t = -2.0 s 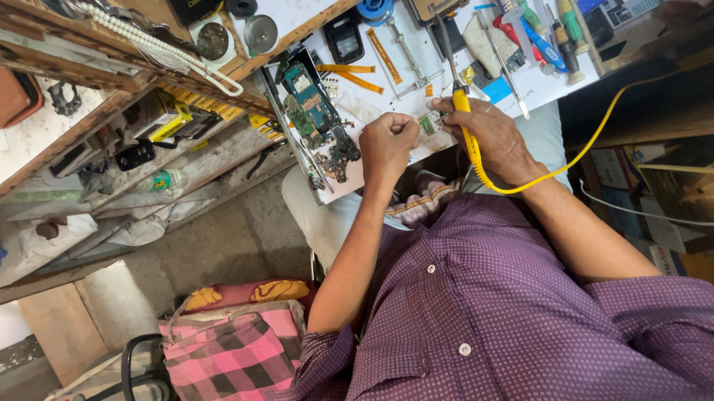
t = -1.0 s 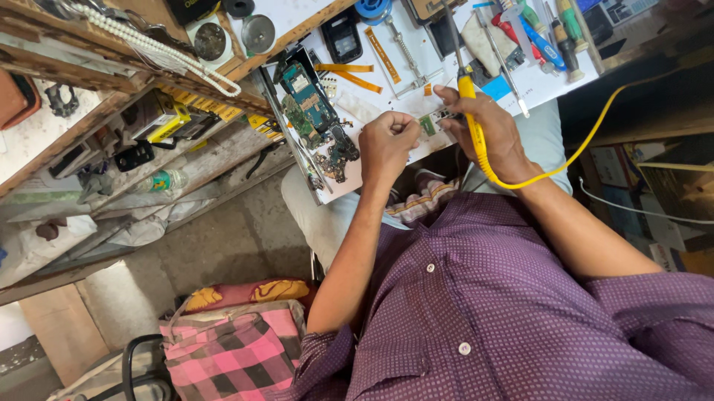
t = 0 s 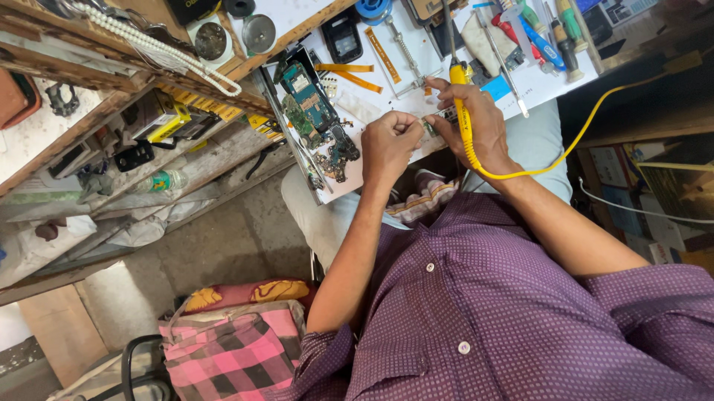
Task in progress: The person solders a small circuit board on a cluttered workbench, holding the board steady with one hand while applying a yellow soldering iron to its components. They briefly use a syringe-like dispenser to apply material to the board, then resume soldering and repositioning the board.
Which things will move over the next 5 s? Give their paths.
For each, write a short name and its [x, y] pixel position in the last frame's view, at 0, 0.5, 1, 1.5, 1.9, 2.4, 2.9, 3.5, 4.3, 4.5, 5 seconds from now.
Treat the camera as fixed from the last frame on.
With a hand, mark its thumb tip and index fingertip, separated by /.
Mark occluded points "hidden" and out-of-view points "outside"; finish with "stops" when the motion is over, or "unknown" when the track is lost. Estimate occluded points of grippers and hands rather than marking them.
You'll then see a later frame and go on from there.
yellow soldering iron: [459, 81] [456, 82] [453, 91] stops
right hand: [429, 120]/[446, 96] [431, 117]/[445, 99] [441, 134]/[445, 107] stops

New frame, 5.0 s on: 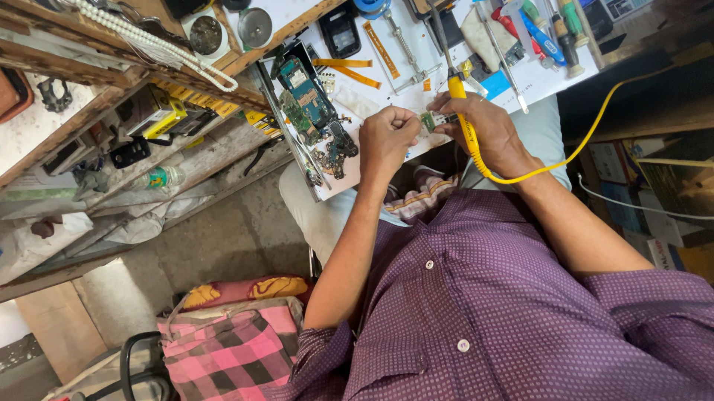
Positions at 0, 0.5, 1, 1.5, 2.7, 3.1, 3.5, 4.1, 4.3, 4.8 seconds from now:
yellow soldering iron: [457, 91] [458, 92] [459, 94] [459, 94] [539, 159] [508, 173] [500, 173] stops
right hand: [443, 128]/[444, 110] [444, 129]/[444, 111] [443, 131]/[445, 113] [442, 133]/[445, 113] [514, 155]/[526, 137] [490, 169]/[498, 156] [480, 169]/[486, 156] stops

